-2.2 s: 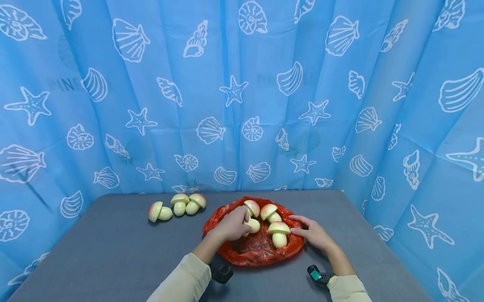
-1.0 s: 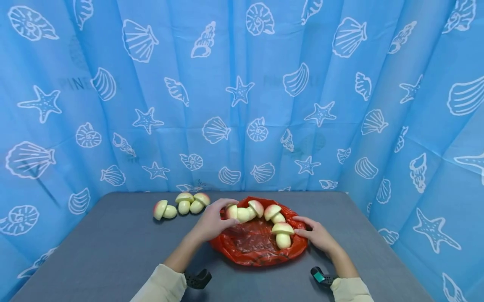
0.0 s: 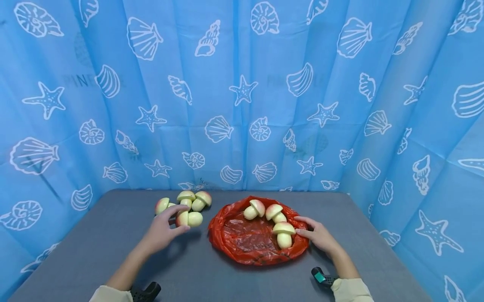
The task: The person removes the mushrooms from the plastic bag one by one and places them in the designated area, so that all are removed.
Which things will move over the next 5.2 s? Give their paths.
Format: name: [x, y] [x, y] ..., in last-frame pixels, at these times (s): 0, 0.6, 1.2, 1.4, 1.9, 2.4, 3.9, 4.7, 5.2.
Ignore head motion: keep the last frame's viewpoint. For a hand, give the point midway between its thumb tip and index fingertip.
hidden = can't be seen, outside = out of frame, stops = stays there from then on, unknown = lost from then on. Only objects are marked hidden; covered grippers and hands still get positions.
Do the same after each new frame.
cream mushroom with pink-tipped cap: [189, 219] [162, 224] [152, 224] stops
left hand: [194, 218] [167, 221] [155, 219] [155, 218] [152, 217] [152, 217] [210, 198] [242, 192] [261, 198]

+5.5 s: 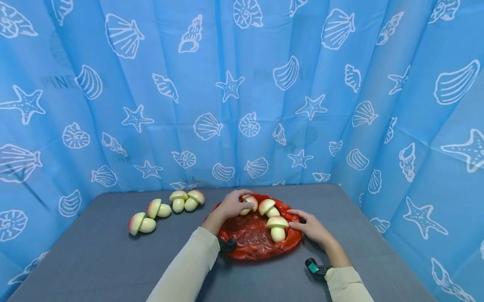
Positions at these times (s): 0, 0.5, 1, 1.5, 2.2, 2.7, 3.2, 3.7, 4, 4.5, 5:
cream mushroom with pink-tipped cap: [249, 205] [250, 205] [246, 208] [238, 196] [208, 196] [189, 210] [176, 222] [172, 220] stops
left hand: [258, 199] [259, 202] [257, 201] [246, 189] [217, 190] [196, 203] [185, 213] stops

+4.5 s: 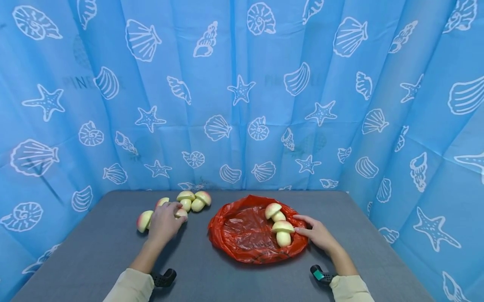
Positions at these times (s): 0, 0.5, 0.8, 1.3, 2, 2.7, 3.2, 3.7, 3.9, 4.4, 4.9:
cream mushroom with pink-tipped cap: [283, 232] [283, 232] [283, 232] [283, 232] [283, 232] [283, 232] [284, 233] [283, 233] [282, 232] [277, 226] [255, 217]
left hand: [188, 212] [191, 212] [194, 213] [213, 210] [259, 223] [288, 217] [294, 221] [294, 225] [292, 222] [285, 215] [260, 208]

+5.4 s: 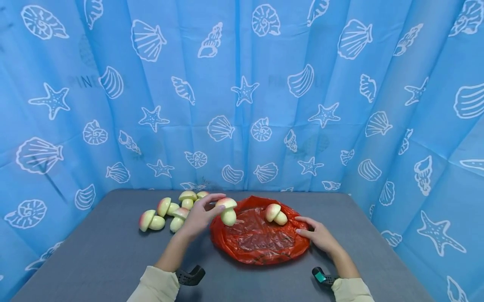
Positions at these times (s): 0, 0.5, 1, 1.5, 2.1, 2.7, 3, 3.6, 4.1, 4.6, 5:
cream mushroom with pink-tipped cap: [227, 211] [206, 216] [202, 216] [203, 215] [204, 214] [201, 215] stops
left hand: [230, 201] [215, 207] [211, 211] [212, 211] [214, 211] [231, 199] [249, 195] [271, 201] [278, 208] [282, 209] [279, 207]

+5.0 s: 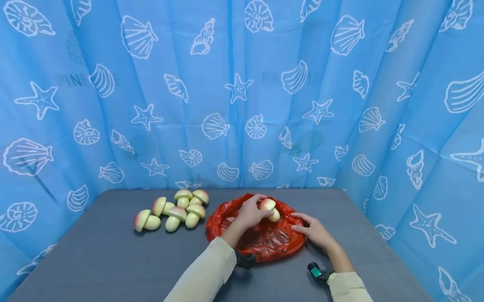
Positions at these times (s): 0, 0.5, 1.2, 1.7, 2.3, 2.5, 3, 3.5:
cream mushroom with pink-tipped cap: [269, 210] [255, 198] [210, 192] [172, 184] [135, 190] [129, 195] [119, 211] [119, 215]
left hand: [275, 204] [261, 193] [213, 187] [173, 180] [133, 188] [127, 192] [117, 208] [117, 211]

